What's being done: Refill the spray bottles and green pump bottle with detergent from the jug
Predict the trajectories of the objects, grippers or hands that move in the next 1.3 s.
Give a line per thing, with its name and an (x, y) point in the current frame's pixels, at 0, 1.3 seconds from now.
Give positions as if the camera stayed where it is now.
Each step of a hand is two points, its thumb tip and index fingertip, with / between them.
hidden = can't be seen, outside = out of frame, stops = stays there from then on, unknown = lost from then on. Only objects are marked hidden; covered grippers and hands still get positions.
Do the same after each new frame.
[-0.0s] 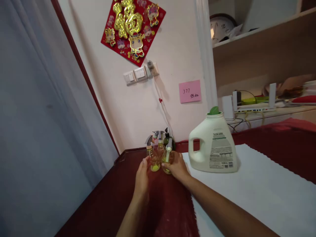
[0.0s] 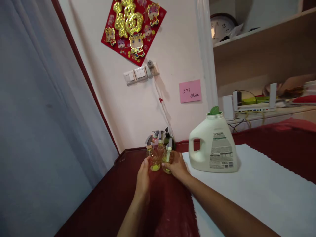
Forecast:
left hand: (146, 157)/(152, 155) (157, 161)/(161, 158)

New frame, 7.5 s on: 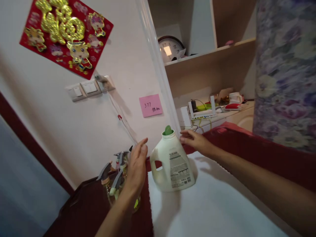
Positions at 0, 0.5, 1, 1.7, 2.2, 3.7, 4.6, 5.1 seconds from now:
pale green detergent jug: (172, 164) (174, 162) (176, 163) (179, 164) (181, 173) (188, 175) (188, 175) hidden
left hand: (144, 143)/(147, 138) (159, 157)/(157, 153) (160, 158)/(155, 151) (163, 159)/(157, 152) (167, 174)/(160, 164) (131, 214)/(129, 218) (133, 213)/(133, 215) (132, 215)/(132, 217)
right hand: (179, 138)/(179, 134) (177, 163)/(174, 147) (179, 167)/(178, 149) (186, 166)/(180, 147) (191, 174)/(181, 154) (193, 172)/(188, 164) (193, 172)/(188, 163) unknown

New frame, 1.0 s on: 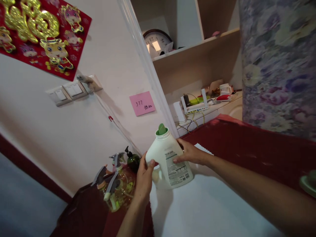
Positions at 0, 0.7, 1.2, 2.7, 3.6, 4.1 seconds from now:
pale green detergent jug: (169, 161) (173, 161) (175, 170) (183, 170) (182, 170) hidden
left hand: (154, 157)/(149, 151) (157, 158)/(151, 151) (162, 172)/(155, 163) (129, 216)/(128, 220) (131, 215)/(131, 217) (130, 217)/(131, 218)
right hand: (173, 164)/(171, 145) (179, 162)/(174, 143) (184, 170)/(175, 151) (187, 167)/(183, 159) (187, 167)/(183, 159) unknown

